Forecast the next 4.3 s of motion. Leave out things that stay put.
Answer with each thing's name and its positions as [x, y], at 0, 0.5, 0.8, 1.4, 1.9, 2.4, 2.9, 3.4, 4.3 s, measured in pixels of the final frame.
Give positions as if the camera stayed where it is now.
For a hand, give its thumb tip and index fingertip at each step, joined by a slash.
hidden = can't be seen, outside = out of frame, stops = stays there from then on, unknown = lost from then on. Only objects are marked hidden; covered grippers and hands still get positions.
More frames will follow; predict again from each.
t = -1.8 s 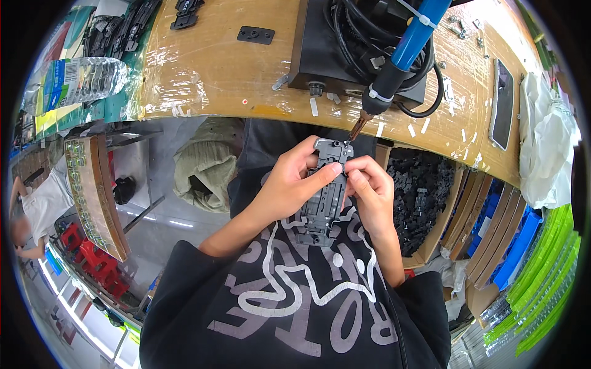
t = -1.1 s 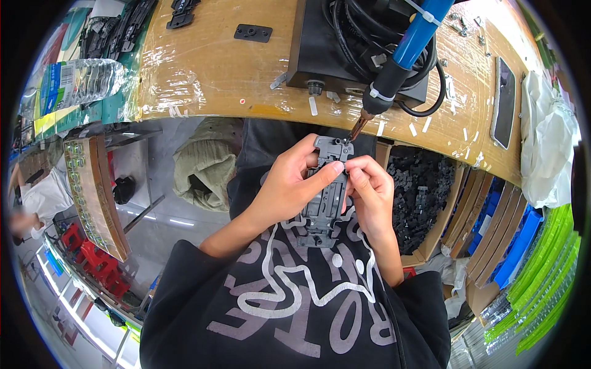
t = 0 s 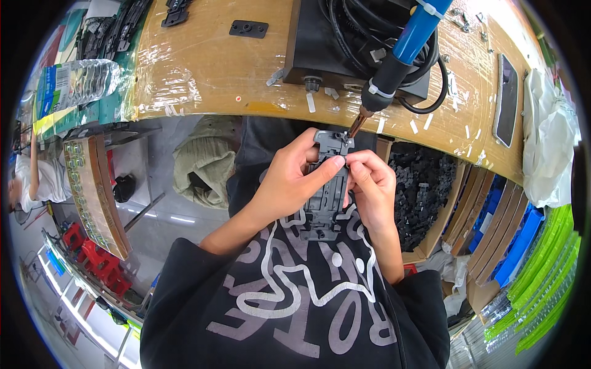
black plastic toy car chassis: [327, 186] [327, 186] [327, 187] [326, 185] [325, 184] [364, 183] [420, 190] hidden hidden
black plastic toy car chassis: [178, 6] [178, 6] [178, 6] [178, 6] [178, 6] [178, 6] [178, 6] outside [161, 145]
left hand: [339, 161]/[338, 142] [338, 159]/[338, 142] [340, 157]/[340, 140] [341, 158]/[339, 141] [339, 157]/[339, 139] [325, 179]/[326, 160] [182, 3]/[168, 1] [161, 20]/[158, 17] [133, 115]/[153, 100]
right hand: [357, 163]/[344, 162] [357, 162]/[343, 160] [357, 161]/[344, 161] [357, 160]/[344, 160] [356, 159]/[343, 158] [380, 160]/[378, 155] [424, 208]/[422, 208] [531, 161]/[540, 156] [524, 74]/[525, 71]

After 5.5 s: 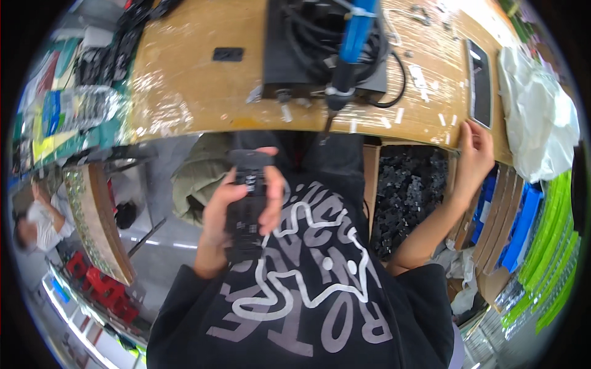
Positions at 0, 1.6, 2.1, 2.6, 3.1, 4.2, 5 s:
black plastic toy car chassis: [248, 205] [322, 203] [314, 230] [319, 207] [319, 196] stops
small silver metal clip: hidden [340, 186] [342, 198] [329, 158] [322, 147] [323, 143] [321, 139]
left hand: [242, 186]/[273, 146] [336, 213]/[335, 200] [331, 200]/[339, 205] [320, 188]/[321, 174] [319, 176]/[314, 160] [319, 174]/[315, 156] [316, 169]/[312, 151]
right hand: [466, 126]/[471, 122] [344, 185]/[349, 177] [346, 200]/[345, 189] [340, 176]/[337, 161] [333, 180]/[334, 174] [336, 177]/[334, 172] [333, 173]/[331, 171]

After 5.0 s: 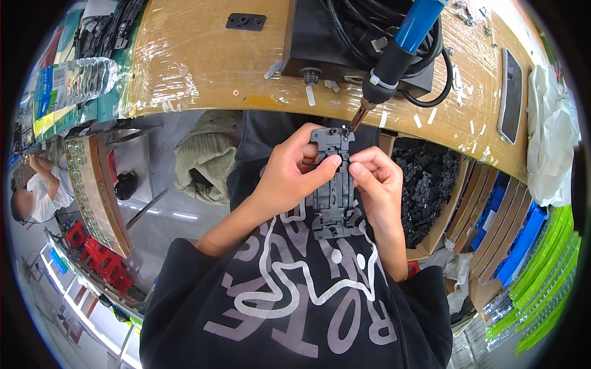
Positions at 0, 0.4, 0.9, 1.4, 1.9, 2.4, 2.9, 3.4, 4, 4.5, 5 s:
black plastic toy car chassis: hidden hidden hidden hidden hidden hidden hidden hidden hidden outside [153, 111]
left hand: [336, 161]/[333, 140] [338, 159]/[336, 137] [337, 162]/[334, 141] [339, 160]/[336, 136] [336, 162]/[333, 144] [338, 164]/[334, 146] [294, 180]/[286, 167] outside outside [94, 10]/outside [123, 86]/[150, 64]
right hand: [353, 167]/[351, 164] [357, 166]/[353, 164] [357, 168]/[354, 165] [359, 165]/[355, 163] [354, 170]/[351, 165] [356, 171]/[354, 168] [427, 176]/[428, 179] [499, 183]/[503, 182] [526, 133]/[529, 126] [506, 129]/[509, 120] [495, 135]/[498, 125]

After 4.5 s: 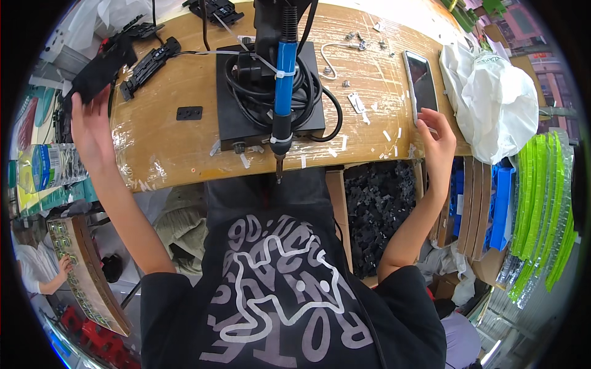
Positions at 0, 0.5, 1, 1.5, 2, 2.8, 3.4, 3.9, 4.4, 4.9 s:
black plastic toy car chassis: [103, 68] [136, 190] [167, 211] [218, 218] [196, 216] [223, 230] [242, 239] [252, 241] [286, 237] [294, 235]
small silver metal clip: hidden hidden hidden hidden hidden hidden [384, 64] [364, 114] [324, 202] [312, 217]
left hand: [75, 98]/[86, 83] [111, 171]/[127, 152] [155, 222]/[176, 174] [193, 214]/[238, 178] [171, 215]/[212, 181] [203, 230]/[248, 193] [227, 244]/[269, 208] [236, 222]/[287, 214] [287, 225]/[313, 219] [304, 233]/[319, 227]
right hand: [423, 121]/[424, 112] [413, 131]/[414, 122] [444, 113]/[445, 105] [443, 69]/[439, 62] [437, 54]/[437, 53] [434, 49]/[435, 47] [389, 72]/[389, 61] [397, 71]/[399, 68] [335, 201]/[330, 196] [319, 217]/[320, 207]

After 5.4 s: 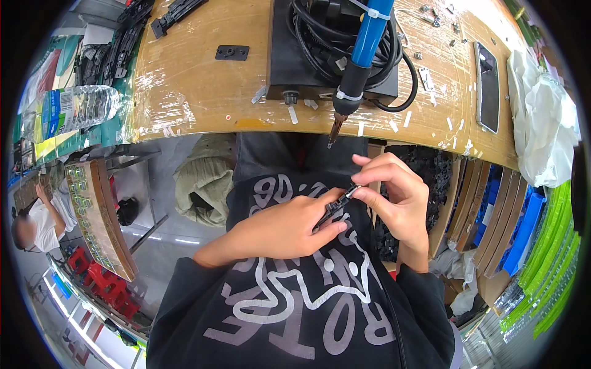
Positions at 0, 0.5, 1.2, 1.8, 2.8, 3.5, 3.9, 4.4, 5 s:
black plastic toy car chassis: [331, 212] [318, 259] [318, 198] [317, 200] [316, 194] stops
small silver metal clip: [353, 191] [342, 171] [330, 149] [329, 149] [329, 144] [328, 141] stops
left hand: [346, 229]/[339, 199] [341, 231]/[358, 218] [321, 174]/[321, 162] [321, 175]/[320, 161] [320, 170]/[319, 155] [321, 167]/[318, 151] [321, 169]/[320, 154] [322, 167]/[320, 149] [323, 164]/[320, 151]
right hand: [358, 191]/[359, 180] [369, 224]/[362, 216] [334, 193]/[336, 174] [337, 194]/[336, 175] [334, 196]/[335, 190] [334, 193]/[332, 186] stops

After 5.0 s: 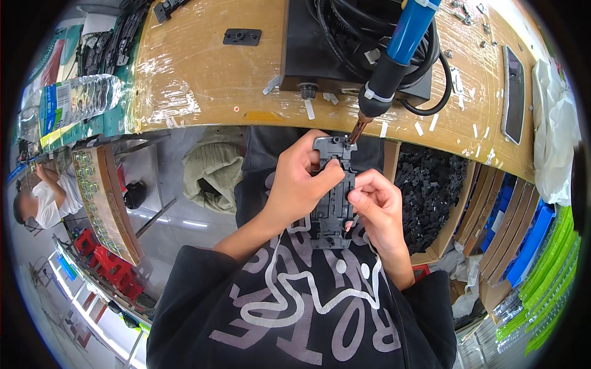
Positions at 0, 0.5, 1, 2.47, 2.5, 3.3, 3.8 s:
black plastic toy car chassis: [332, 194] [333, 195] [395, 174] hidden hidden hidden hidden
black plastic toy car chassis: [174, 3] [174, 3] [174, 3] [161, 109] [168, 114] [363, 211] [363, 221]
small silver metal clip: hidden hidden hidden hidden hidden [439, 212] [405, 201]
left hand: [340, 164]/[337, 148] [338, 169]/[334, 155] [259, 151]/[254, 128] [183, 105]/[185, 76] [196, 110]/[194, 78] [356, 244]/[351, 212] [353, 239]/[353, 214]

